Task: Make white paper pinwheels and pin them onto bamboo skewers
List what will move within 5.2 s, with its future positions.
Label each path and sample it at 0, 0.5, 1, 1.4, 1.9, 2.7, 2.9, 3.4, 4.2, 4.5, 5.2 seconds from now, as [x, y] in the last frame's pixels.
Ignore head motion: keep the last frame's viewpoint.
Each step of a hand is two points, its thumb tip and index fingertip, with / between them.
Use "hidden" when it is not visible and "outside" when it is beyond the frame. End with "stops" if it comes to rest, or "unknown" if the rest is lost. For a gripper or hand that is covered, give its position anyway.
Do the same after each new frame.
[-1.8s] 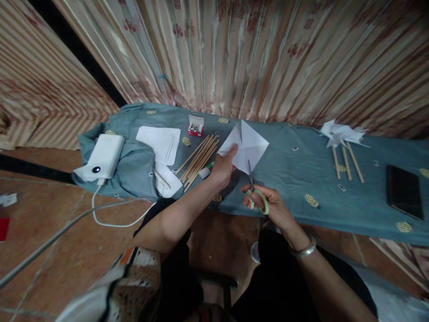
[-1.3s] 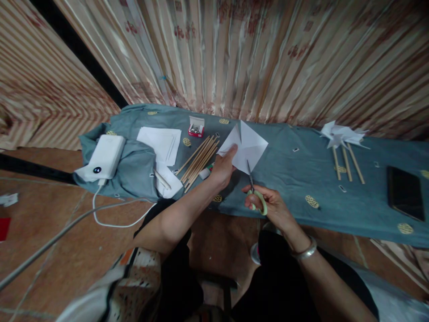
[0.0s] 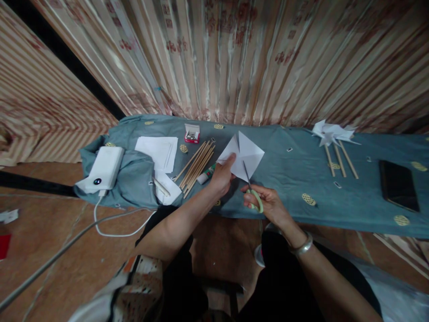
white paper square with diagonal cuts: [241, 156] [241, 155] [241, 156] [242, 155] [232, 149] [254, 167] [258, 158] [238, 156] [241, 148] stops
green-handled scissors: [251, 189] [250, 188] [250, 189] [251, 188] [255, 192] [281, 163] [286, 159] [268, 165] [257, 190] stops
left hand: [236, 154]/[237, 154] [236, 154]/[236, 153] [236, 153]/[236, 153] [236, 152]/[236, 153] [228, 147]/[227, 146] [250, 157]/[249, 161] [258, 159]/[253, 161] [246, 165]/[238, 161] [248, 159]/[241, 149] [247, 159]/[240, 150] [248, 160]/[242, 153]
right hand: [243, 195]/[241, 193] [242, 195]/[241, 193] [242, 195]/[241, 193] [242, 194]/[242, 193] [251, 197]/[247, 199] [264, 167]/[269, 163] [269, 158]/[272, 159] [257, 164]/[254, 167] [252, 193]/[243, 197] stops

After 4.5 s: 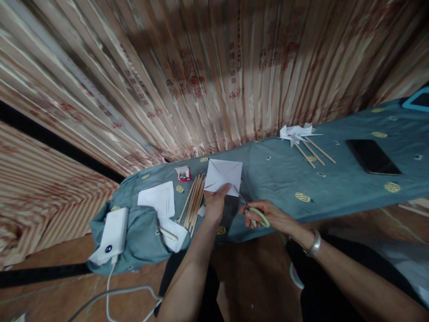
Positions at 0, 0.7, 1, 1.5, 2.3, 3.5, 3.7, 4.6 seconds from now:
left hand: [232, 184]/[225, 177] [233, 184]/[227, 179] [233, 185]/[228, 181] [231, 184]/[226, 186] [230, 185]/[226, 182] [232, 187]/[229, 190] stops

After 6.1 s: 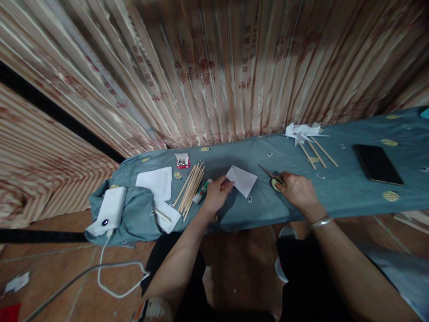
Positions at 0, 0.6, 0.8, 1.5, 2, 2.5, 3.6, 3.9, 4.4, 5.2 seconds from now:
white paper square with diagonal cuts: [241, 181] [237, 181] [237, 181] [237, 181] [237, 181] [234, 177] stops
green and white glue stick: [202, 191] [205, 189] [207, 185] [246, 182] [259, 171] hidden [244, 172] [242, 170] [240, 172] [242, 175]
white glue stick cap: [197, 199] [209, 195] [214, 193] [230, 188] [212, 185] stops
left hand: [232, 183]/[233, 181] [203, 197]/[203, 190] [206, 192]/[206, 186] [235, 192]/[234, 186] [207, 190]/[215, 181] [245, 201]/[245, 188] stops
right hand: [276, 183]/[280, 181] [274, 179]/[278, 175] [265, 174]/[266, 171] [245, 176]/[246, 181] [250, 171]/[252, 173] unknown

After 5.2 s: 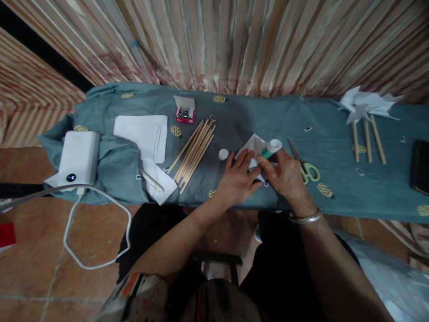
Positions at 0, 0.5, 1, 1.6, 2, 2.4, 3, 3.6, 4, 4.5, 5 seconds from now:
white paper square with diagonal cuts: [254, 153] [254, 153] [256, 154] [255, 154] [255, 153] [257, 155] [272, 163] stops
green and white glue stick: [269, 151] [272, 150] [275, 149] [273, 146] [270, 146] [278, 146] [296, 148] [278, 151] [272, 151] [267, 152] [265, 153]
white glue stick cap: [223, 155] [223, 155] [223, 155] [223, 155] [223, 155] [223, 155] [224, 154] [231, 154] [240, 155] [244, 156] [246, 158]
left hand: [261, 184]/[259, 170] [261, 183]/[261, 168] [261, 183]/[262, 168] [260, 183]/[262, 168] [261, 183]/[260, 170] [261, 183]/[263, 167] [227, 160]/[230, 146] [229, 159]/[230, 150] [242, 163]/[238, 152] [246, 164]/[241, 153] [247, 164]/[242, 154]
right hand: [257, 157]/[262, 155] [260, 157]/[265, 157] [263, 156]/[267, 153] [260, 152]/[266, 151] [258, 153]/[262, 151] [263, 153]/[267, 155] [291, 144]/[284, 147] [273, 151]/[272, 152] [269, 152]/[265, 153] [268, 152]/[264, 153] [263, 154]/[258, 155]

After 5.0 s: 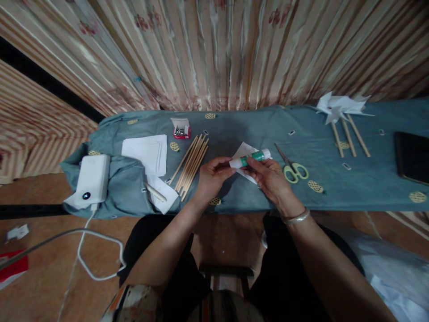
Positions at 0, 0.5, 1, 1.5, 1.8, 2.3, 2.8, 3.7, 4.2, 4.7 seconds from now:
white paper square with diagonal cuts: [246, 170] [246, 170] [246, 170] [257, 157] [256, 156] [254, 169] stops
green and white glue stick: [252, 158] [237, 153] [218, 150] stops
white glue stick cap: [235, 164] [224, 160] [209, 159] stops
left hand: [237, 169]/[233, 161] [226, 165]/[221, 159] [214, 167]/[216, 155] [250, 178]/[249, 177] [248, 179]/[247, 177] [252, 190]/[252, 191] [251, 195]/[255, 189] [253, 192]/[256, 188] stops
right hand: [248, 159]/[246, 160] [248, 156]/[245, 161] [267, 161]/[264, 161] [264, 170]/[255, 164] [262, 170]/[254, 165] [261, 187]/[257, 182] [258, 186]/[257, 189] [260, 186]/[260, 188] [263, 185]/[255, 181] [261, 187]/[249, 181]

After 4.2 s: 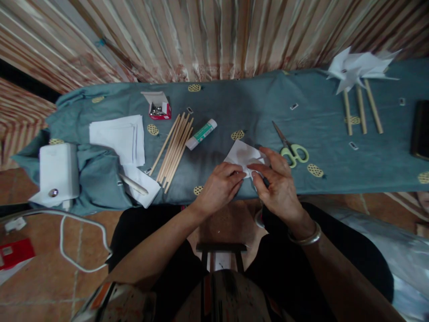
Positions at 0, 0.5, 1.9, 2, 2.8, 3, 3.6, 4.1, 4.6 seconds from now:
left hand: [243, 181]/[248, 177] [243, 181]/[249, 178] [230, 168]/[235, 165] [230, 168]/[234, 164] [240, 181]/[239, 180] [241, 185]/[242, 180] [240, 187]/[243, 185] [242, 189]/[245, 187] [241, 182]/[244, 186]
right hand: [255, 173]/[246, 168] [253, 175]/[240, 169] [262, 165]/[252, 154] [260, 167]/[251, 157] [253, 174]/[248, 170] [249, 172]/[244, 173] [245, 170]/[241, 169] stops

